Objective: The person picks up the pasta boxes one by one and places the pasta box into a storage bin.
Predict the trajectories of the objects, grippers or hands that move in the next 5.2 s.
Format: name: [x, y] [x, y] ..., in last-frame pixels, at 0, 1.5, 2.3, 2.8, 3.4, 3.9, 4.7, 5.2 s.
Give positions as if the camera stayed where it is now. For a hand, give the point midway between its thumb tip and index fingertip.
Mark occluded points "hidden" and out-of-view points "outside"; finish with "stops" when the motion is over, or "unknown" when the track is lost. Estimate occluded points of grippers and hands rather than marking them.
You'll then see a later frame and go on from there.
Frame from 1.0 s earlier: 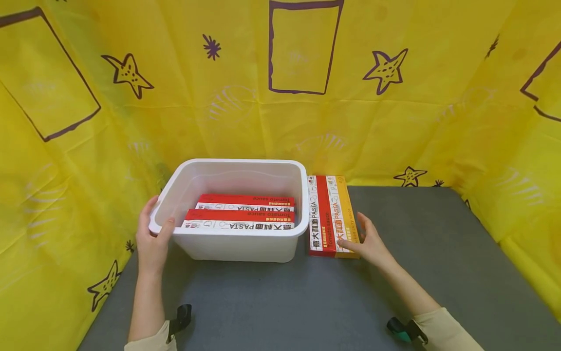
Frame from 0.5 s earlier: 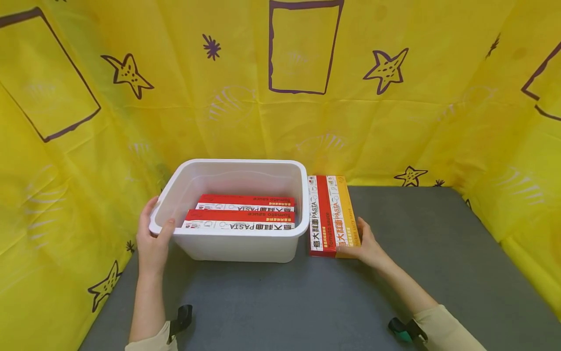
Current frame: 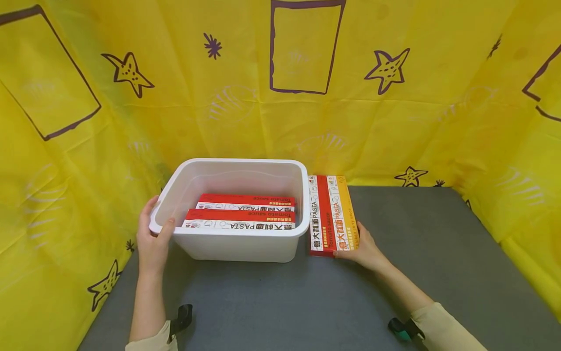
yellow pasta box: [342, 213] [345, 211] [354, 205] [359, 205] [370, 206] [372, 194] [338, 188] [311, 192]
right hand: [342, 237] [345, 236] [365, 222] [373, 219] [392, 217] [404, 208] [386, 201] [357, 197]

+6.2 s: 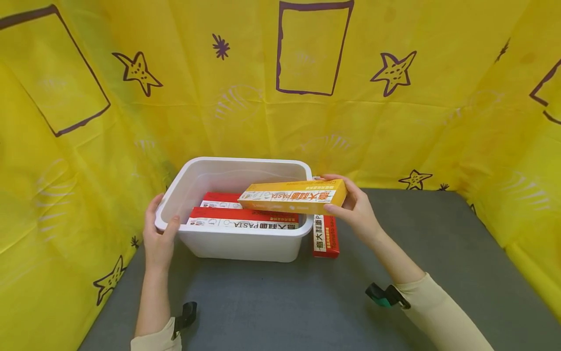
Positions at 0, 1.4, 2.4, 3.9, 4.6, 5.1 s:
yellow pasta box: [293, 196] [263, 189] [255, 190] [250, 199] stops
right hand: [321, 192] [310, 185] [301, 193] [329, 215] [326, 231] [323, 237]

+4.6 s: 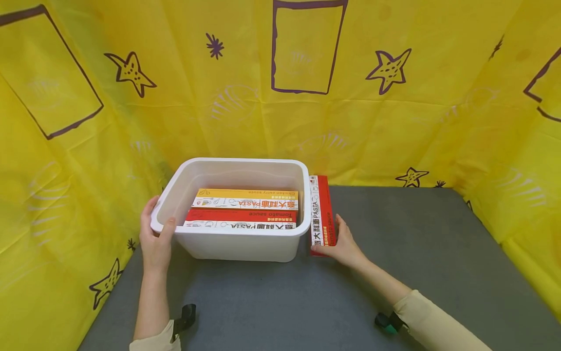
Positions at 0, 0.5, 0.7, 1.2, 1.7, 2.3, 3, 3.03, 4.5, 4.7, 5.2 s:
red pasta box: [322, 211] [322, 213] [322, 212] [322, 212] [323, 211] [336, 203] [348, 203] [349, 203] [338, 185] [327, 191] [307, 204]
right hand: [323, 230] [321, 237] [318, 239] [318, 238] [322, 234] [345, 214] [367, 205] [368, 205] [391, 191] [381, 194] [359, 200]

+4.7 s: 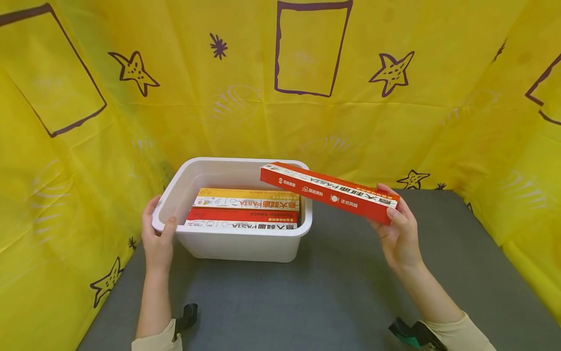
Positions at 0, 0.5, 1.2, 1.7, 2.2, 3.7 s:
red pasta box: [329, 192] [309, 205] [298, 209] [292, 207] [271, 209] [240, 216]
right hand: [383, 195] [361, 201] [349, 198] [344, 193] [331, 196] unknown

